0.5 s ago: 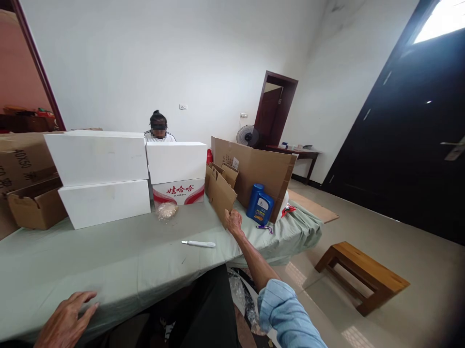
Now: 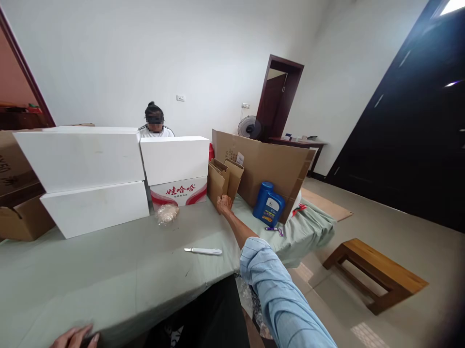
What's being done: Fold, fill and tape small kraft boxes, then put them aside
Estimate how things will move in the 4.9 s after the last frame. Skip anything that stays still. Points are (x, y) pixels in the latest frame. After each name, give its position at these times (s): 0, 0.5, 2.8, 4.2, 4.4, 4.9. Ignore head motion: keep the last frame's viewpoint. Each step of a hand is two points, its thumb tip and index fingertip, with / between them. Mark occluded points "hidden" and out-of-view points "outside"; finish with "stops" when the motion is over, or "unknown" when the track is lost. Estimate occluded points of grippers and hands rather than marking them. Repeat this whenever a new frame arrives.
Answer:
small kraft box: (23, 215) (23, 215) outside (99, 273) (99, 274) (95, 287)
strip of clear tape: hidden hidden hidden (111, 266) (110, 267) (113, 275)

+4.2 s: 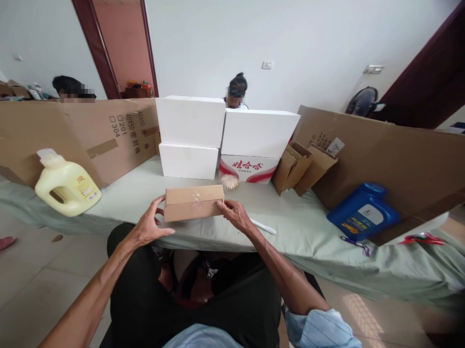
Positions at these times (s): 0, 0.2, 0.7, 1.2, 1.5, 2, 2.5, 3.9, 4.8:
small kraft box: (194, 203) (193, 204) (195, 209) (198, 214) (198, 216) (198, 217) (198, 216) (199, 221) (199, 221)
white utility knife: (262, 226) (262, 226) (253, 223) (224, 210) (213, 215) (213, 218) (214, 214) (260, 225) (260, 225)
strip of clear tape: (197, 203) (197, 204) (200, 209) (202, 214) (203, 218) (203, 217) (203, 215) hidden (197, 207)
left hand: (172, 228)/(166, 198) (171, 221)/(168, 194) (175, 229)/(167, 203) (176, 236)/(167, 215) (176, 238)/(170, 217) (176, 237)/(171, 216) (176, 236)/(171, 215) (171, 234)/(170, 202) (196, 205)/(199, 206)
right hand: (217, 202)/(219, 212) (218, 204)/(221, 214) (252, 225)/(256, 227) (232, 214)/(228, 216) (222, 217)/(217, 218) (223, 221)/(221, 222) (222, 214)/(225, 219) (222, 212)/(220, 201) (209, 205)/(207, 201)

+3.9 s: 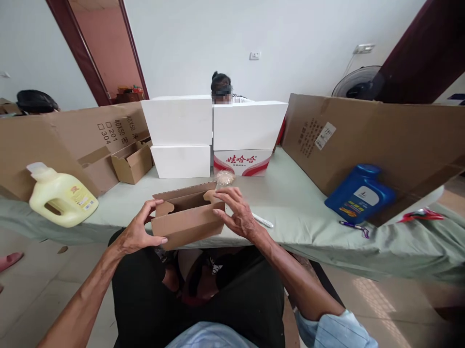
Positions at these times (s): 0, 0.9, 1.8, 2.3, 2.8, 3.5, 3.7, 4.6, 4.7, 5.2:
small kraft box: (188, 218) (187, 218) (189, 217) (188, 217) (190, 215) (188, 228) (193, 227) (211, 203) (211, 204) (209, 207)
strip of clear tape: hidden (189, 205) (191, 208) (190, 206) (189, 215) (188, 177) (199, 179) (225, 181) (225, 180) hidden
left hand: (166, 235)/(163, 203) (188, 204)/(191, 205) (189, 198)/(189, 205) (189, 203)/(192, 209) (186, 207)/(188, 214) (190, 178)/(184, 176) (200, 179)/(195, 177) (227, 179)/(225, 176) (226, 179)/(224, 176) (215, 169)/(213, 172)
right hand: (214, 208)/(211, 197) (202, 203)/(200, 198) (199, 200)/(201, 200) (199, 199)/(201, 200) (202, 196)/(203, 199) (213, 221)/(213, 224) (220, 220)/(220, 224) (240, 211)/(239, 207) (240, 210)/(239, 206) (238, 205)/(237, 207)

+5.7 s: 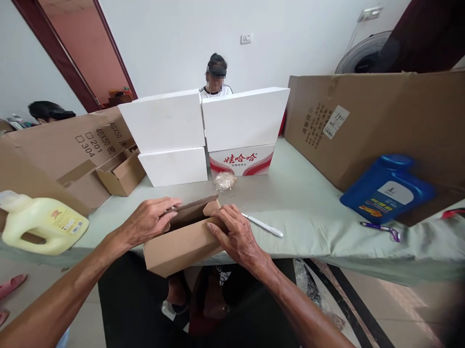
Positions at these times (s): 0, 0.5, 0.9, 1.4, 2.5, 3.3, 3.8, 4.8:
small kraft box: (183, 239) (175, 249) (173, 244) (173, 240) (180, 244) (191, 230) (324, 164) (284, 158)
left hand: (175, 211)/(185, 207) (161, 257)/(165, 237) (143, 267)/(152, 238) (139, 260)/(146, 228) (147, 267)/(144, 233) (163, 219)/(131, 196) (168, 219)/(162, 206) (184, 240)/(184, 240)
right hand: (210, 221)/(212, 224) (196, 243)/(190, 231) (196, 264)/(193, 228) (204, 242)/(205, 208) (215, 244)/(215, 213) (223, 247)/(230, 250) (323, 210)/(325, 225) (287, 171)/(286, 171)

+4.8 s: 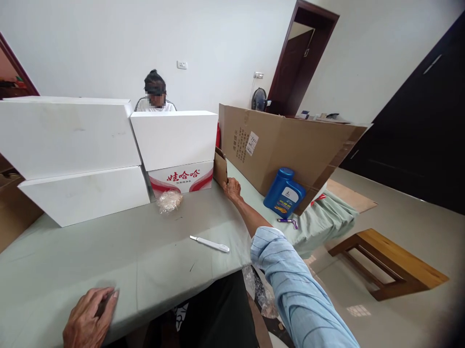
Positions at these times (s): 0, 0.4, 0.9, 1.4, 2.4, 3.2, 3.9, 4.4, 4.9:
small kraft box: (15, 213) (15, 213) (15, 213) (15, 213) outside (99, 271) (116, 264) (127, 260) (140, 249)
left hand: (113, 294)/(113, 293) (115, 292)/(114, 291) (115, 289)/(116, 288) (82, 273)/(82, 268) outside outside (57, 338)/(53, 277) (62, 330)/(70, 272) outside/(60, 287)
right hand: (224, 182)/(224, 182) (226, 187)/(227, 184) (225, 197)/(226, 198) (220, 201)/(221, 204) unknown

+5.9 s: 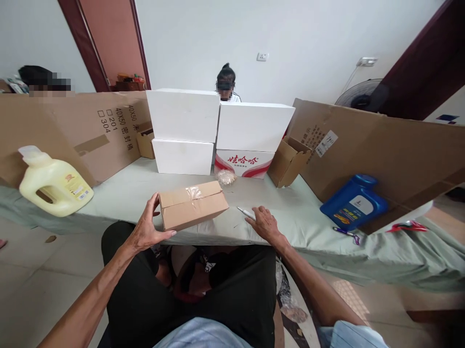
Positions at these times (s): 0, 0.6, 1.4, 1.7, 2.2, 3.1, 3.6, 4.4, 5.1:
small kraft box: (193, 205) (195, 207) (197, 209) (196, 211) (197, 212) (190, 213) (189, 222) (188, 220) (190, 218)
white utility knife: (249, 215) (239, 201) (208, 212) (207, 210) (235, 203) (259, 223) stops
left hand: (175, 230)/(158, 191) (176, 231)/(174, 205) (180, 232)/(181, 212) (179, 232)/(182, 211) (177, 233)/(178, 211) (170, 235)/(168, 203) (188, 218)/(192, 204) (187, 206)/(191, 207) (191, 209)/(192, 217)
right hand: (246, 217)/(248, 214) (242, 206)/(240, 209) (219, 214)/(214, 214) (217, 211)/(221, 215) (241, 201)/(247, 207) (209, 215)/(208, 202) (206, 226)/(206, 214) (202, 224)/(203, 210) (202, 207)/(202, 212)

